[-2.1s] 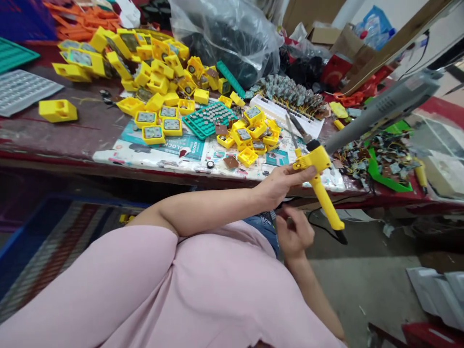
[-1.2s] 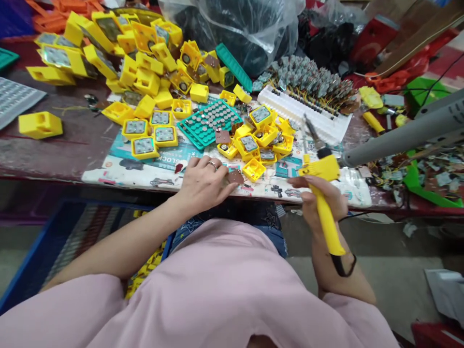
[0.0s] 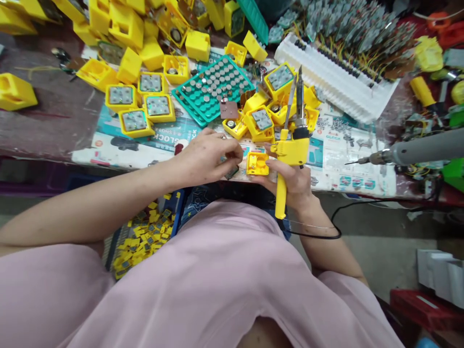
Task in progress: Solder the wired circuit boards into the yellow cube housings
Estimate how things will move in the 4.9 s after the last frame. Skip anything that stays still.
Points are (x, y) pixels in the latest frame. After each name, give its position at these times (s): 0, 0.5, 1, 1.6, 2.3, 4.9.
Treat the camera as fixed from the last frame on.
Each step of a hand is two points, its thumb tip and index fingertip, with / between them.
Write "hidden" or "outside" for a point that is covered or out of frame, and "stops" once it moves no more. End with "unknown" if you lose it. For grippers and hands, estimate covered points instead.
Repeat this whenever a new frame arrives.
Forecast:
yellow soldering gun: (287, 160) (369, 191) (322, 189) (304, 190) (307, 191) hidden
left hand: (237, 160)/(238, 161) (246, 155)/(245, 157) (247, 155)/(243, 158) (247, 154)/(243, 157) (250, 152)/(242, 158) (252, 154)/(252, 157)
right hand: (254, 179)/(260, 164) (386, 200)/(369, 165) (308, 197)/(333, 177) (292, 194)/(309, 198) (298, 195)/(313, 198) unknown

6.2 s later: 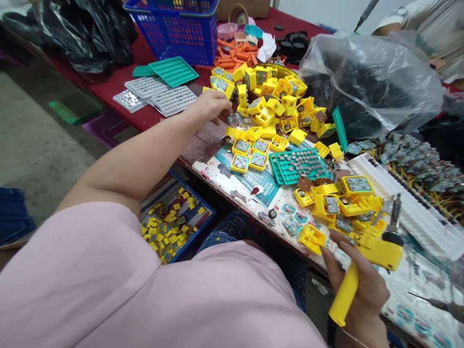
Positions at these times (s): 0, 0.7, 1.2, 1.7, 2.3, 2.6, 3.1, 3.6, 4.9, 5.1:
yellow soldering gun: (368, 256) (351, 223) (329, 199) (326, 190) (349, 209) (355, 215) (310, 201) (296, 186) (288, 193) (288, 193)
yellow housing with wired board: (234, 132) (278, 127) (302, 152) (291, 147) (315, 160) (278, 183) (229, 216) (221, 209) (231, 211) (232, 213)
small round speaker: hidden (259, 149) (281, 190) (279, 180) (308, 194) (312, 198) (278, 200) (272, 193) (269, 199) (269, 199)
left hand: (231, 107)/(231, 107) (251, 109)/(254, 111) (279, 156)/(288, 151) (266, 151)/(271, 151) (291, 157)/(292, 167) (287, 172)/(285, 181) (260, 194)/(251, 202) (247, 192)/(252, 185) (255, 196)/(257, 198) (257, 197)/(259, 197)
right hand: (321, 245)/(343, 240) (301, 230)/(326, 224) (284, 200)/(313, 192) (283, 197)/(308, 185) (314, 206)/(341, 199) (318, 209)/(347, 204) (274, 209)/(293, 196) (266, 201)/(278, 184) (268, 206)/(267, 195) (268, 205)/(266, 194)

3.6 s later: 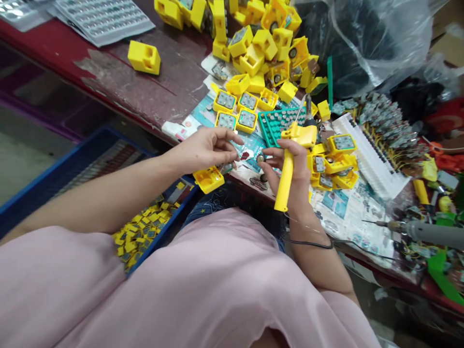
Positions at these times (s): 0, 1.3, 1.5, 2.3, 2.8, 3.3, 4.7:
yellow soldering gun: (294, 145) (282, 155) (283, 154) (303, 130) (326, 172) hidden (300, 208)
yellow housing with wired board: (209, 179) (220, 180) (221, 182) (226, 184) (228, 183) (230, 188) (235, 189)
left hand: (238, 157)/(242, 149) (245, 162)/(246, 164) (247, 162)/(249, 164) (251, 160)/(253, 163) (251, 161)/(252, 163) (259, 169)/(253, 172) (262, 166)/(259, 168)
right hand: (260, 165)/(275, 145) (261, 171)/(261, 159) (261, 170)/(260, 157) (277, 147)/(269, 138) (292, 186)/(299, 178) unknown

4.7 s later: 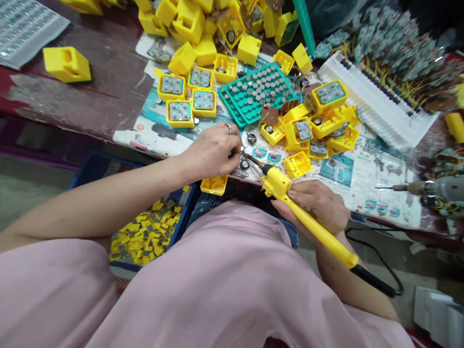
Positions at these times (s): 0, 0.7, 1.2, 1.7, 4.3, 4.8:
yellow soldering gun: (283, 190) (312, 186) (338, 182) (340, 188) hidden (410, 172)
yellow housing with wired board: (214, 185) (215, 184) (214, 184) (214, 182) (261, 213) (293, 222)
left hand: (237, 151)/(236, 155) (236, 152)/(237, 155) (238, 151)/(235, 155) (229, 150)/(225, 150) (291, 182)/(271, 171) (326, 186)/(313, 184)

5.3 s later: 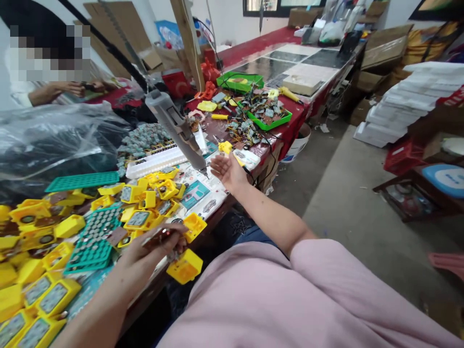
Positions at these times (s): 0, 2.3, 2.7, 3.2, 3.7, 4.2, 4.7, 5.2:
yellow housing with speaker and board: hidden hidden hidden hidden hidden (128, 201) (116, 242) (170, 241)
left hand: (184, 231)/(185, 232) (224, 259)/(227, 253) (165, 229)/(153, 209) (173, 205)/(178, 192) (154, 221)/(165, 208) (129, 238)/(131, 220) (106, 267)/(77, 233) (157, 256)/(161, 241)
right hand: (231, 153)/(217, 156) (305, 214)/(301, 212) (229, 216)/(230, 210) (203, 206)/(205, 209) (157, 198)/(154, 200) (131, 209)/(122, 199) (135, 249)/(107, 222) (181, 245)/(163, 232)

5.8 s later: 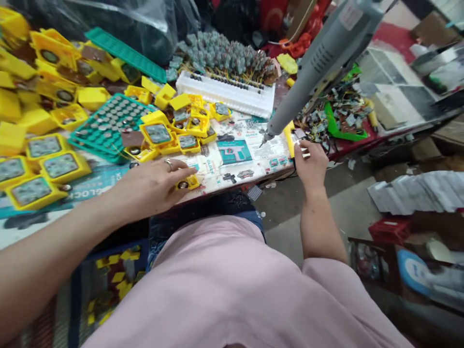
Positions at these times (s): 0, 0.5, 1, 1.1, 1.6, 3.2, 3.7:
yellow soldering gun: (291, 136) (326, 139) (311, 143) (251, 155) (240, 135) hidden (244, 156)
yellow housing with speaker and board: (188, 183) (192, 179) (189, 179) (189, 179) (189, 179) (199, 177) (194, 176)
left hand: (194, 184)/(195, 171) (193, 181)/(189, 175) (248, 203)/(256, 188) (247, 196)/(253, 173) (228, 135)/(240, 140) (192, 173)/(191, 176) (184, 173)/(186, 174)
right hand: (294, 145)/(294, 144) (314, 152)/(319, 155) (276, 194)/(286, 181) (256, 191)/(259, 178) (239, 208)/(240, 183) unknown

